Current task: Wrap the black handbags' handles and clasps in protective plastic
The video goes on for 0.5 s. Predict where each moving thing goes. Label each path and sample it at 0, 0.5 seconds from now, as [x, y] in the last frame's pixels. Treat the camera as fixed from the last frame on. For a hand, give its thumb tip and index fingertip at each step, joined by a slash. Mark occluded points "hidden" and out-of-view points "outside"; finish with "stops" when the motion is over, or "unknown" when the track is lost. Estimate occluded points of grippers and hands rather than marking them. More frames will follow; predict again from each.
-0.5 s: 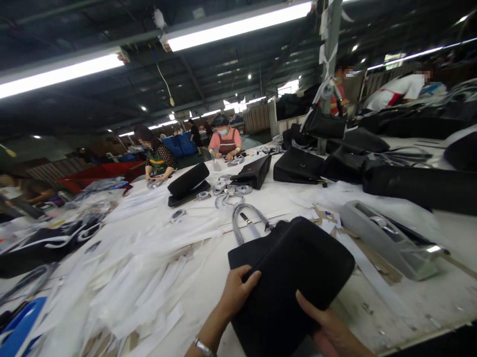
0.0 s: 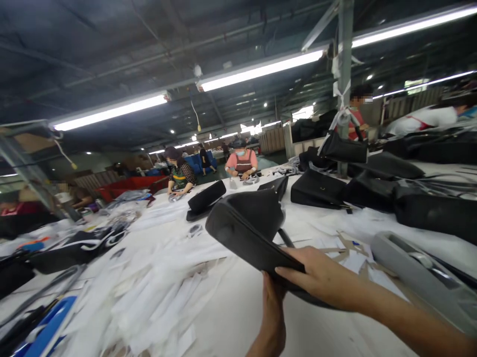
black handbag with gold clasp: [257, 238] [292, 313]
left hand: [266, 272]/[279, 263] outside/[258, 345]
right hand: [280, 271]/[269, 266] outside/[289, 333]

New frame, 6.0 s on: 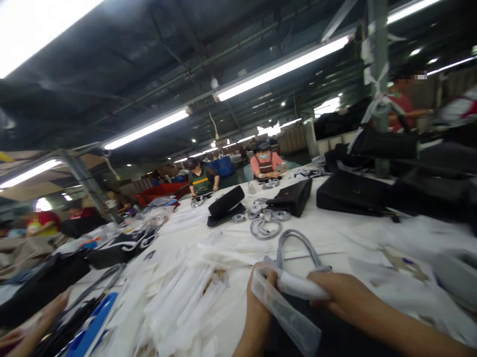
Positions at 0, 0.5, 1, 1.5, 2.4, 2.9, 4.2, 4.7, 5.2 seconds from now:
black handbag with gold clasp: [320, 329] [320, 329] [320, 329] outside [321, 318] [329, 339] outside [284, 307] outside
white foam padding roll: [294, 285] [306, 282] [288, 264] [308, 324] hidden hidden hidden hidden hidden
translucent protective plastic strip: [287, 315] [282, 301] [224, 280] hidden hidden hidden hidden [271, 251] [281, 305]
left hand: [274, 269]/[271, 271] [277, 270]/[271, 275] [229, 264]/[229, 261] [290, 349]/[297, 332] outside/[278, 345] [266, 344]/[261, 343] outside/[308, 323] [283, 326]/[291, 303] outside
right hand: [316, 297]/[309, 292] [303, 290]/[302, 279] [345, 276]/[327, 259] [354, 348]/[324, 314] [390, 322]/[380, 337] outside unknown

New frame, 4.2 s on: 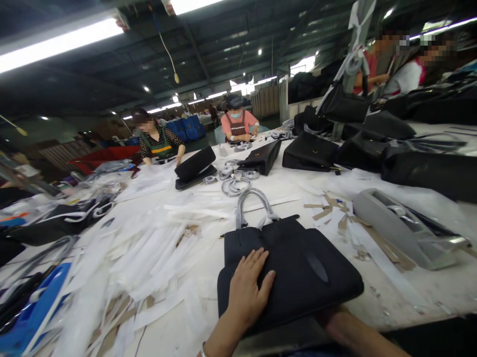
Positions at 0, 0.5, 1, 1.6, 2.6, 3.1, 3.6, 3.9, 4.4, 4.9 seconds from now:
black handbag with gold clasp: [283, 273] [254, 242] [277, 272] [284, 272] stops
translucent protective plastic strip: hidden [242, 202] [249, 243] [260, 243] [264, 271] [268, 270] [280, 266] [283, 263] [263, 271] [275, 271]
left hand: [271, 274]/[269, 252] [250, 257]/[257, 241] [272, 293]/[290, 297] [231, 274]/[230, 253] [284, 270]/[286, 248] [289, 267]/[292, 250] [289, 268]/[292, 250] [289, 267]/[292, 250] [282, 263]/[282, 244] [307, 273]/[307, 252]

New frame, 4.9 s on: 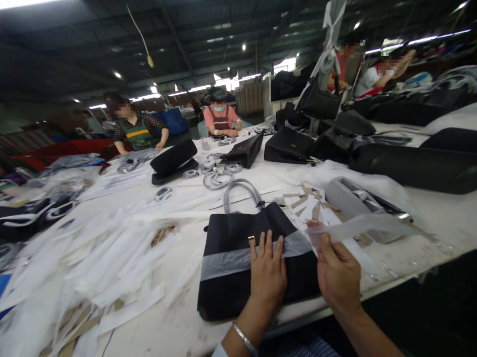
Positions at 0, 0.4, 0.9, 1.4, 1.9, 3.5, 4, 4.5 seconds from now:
left hand: [283, 257]/[284, 237] [291, 260]/[285, 234] [248, 250]/[239, 236] [239, 256]/[234, 230] [248, 265]/[254, 243] [276, 282]/[266, 258] stops
right hand: [320, 235]/[315, 226] [287, 250]/[281, 236] [281, 254]/[268, 239] [268, 261]/[265, 238] [264, 274]/[252, 256] unknown

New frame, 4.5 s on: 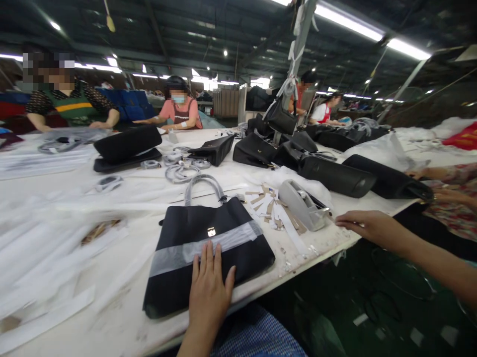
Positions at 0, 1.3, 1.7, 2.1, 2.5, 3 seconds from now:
piece of clear tape: [334, 220] [157, 264] [162, 263] [166, 261] [177, 257] [182, 254]
right hand: [341, 223]/[336, 224] [156, 267]/[178, 267] [172, 262]/[172, 259] [179, 263]/[182, 259] [185, 260]/[194, 254] [194, 253]/[198, 250]

